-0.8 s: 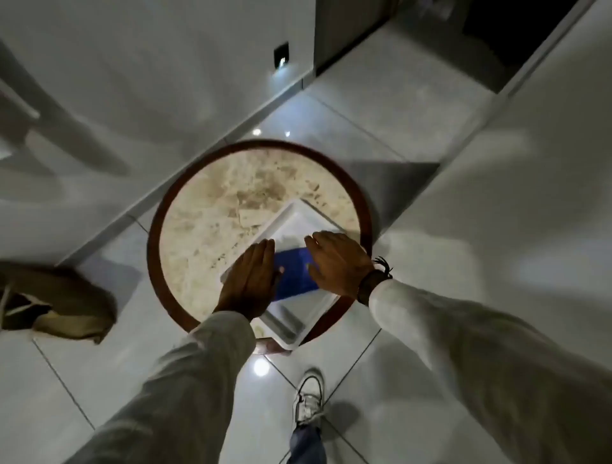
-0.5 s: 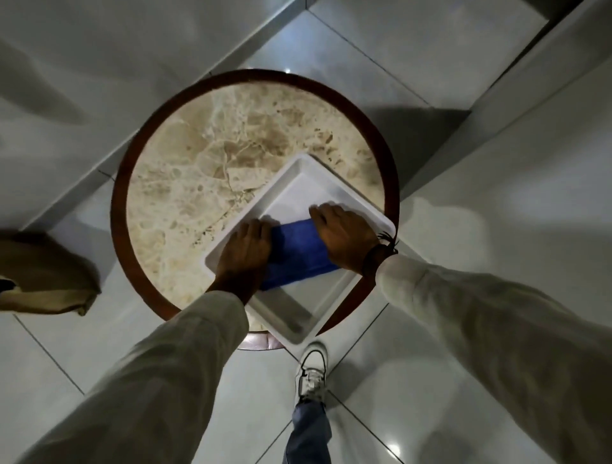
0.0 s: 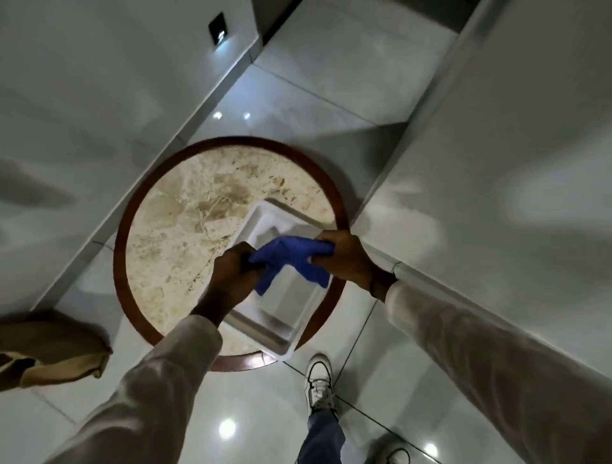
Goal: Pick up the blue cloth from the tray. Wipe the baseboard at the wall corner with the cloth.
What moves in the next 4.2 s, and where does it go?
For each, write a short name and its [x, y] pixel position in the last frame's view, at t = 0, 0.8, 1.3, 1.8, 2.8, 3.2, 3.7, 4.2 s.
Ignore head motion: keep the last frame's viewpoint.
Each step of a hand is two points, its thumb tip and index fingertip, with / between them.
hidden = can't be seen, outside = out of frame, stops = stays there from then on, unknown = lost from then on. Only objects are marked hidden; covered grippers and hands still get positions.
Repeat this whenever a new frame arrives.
blue cloth: [290, 256] [556, 395] [474, 335] [479, 314] [459, 303] [470, 309] [461, 301] [474, 310]
left hand: [260, 269]/[259, 266] [552, 366]/[549, 379] [492, 320]/[513, 316] [500, 311]/[525, 320] stops
right hand: [316, 259]/[319, 255] [558, 401]/[557, 388] [475, 339]/[480, 336] [471, 313]/[483, 315] [453, 300]/[453, 297] [468, 308]/[469, 308] [467, 305]/[464, 304] [470, 310]/[471, 308]

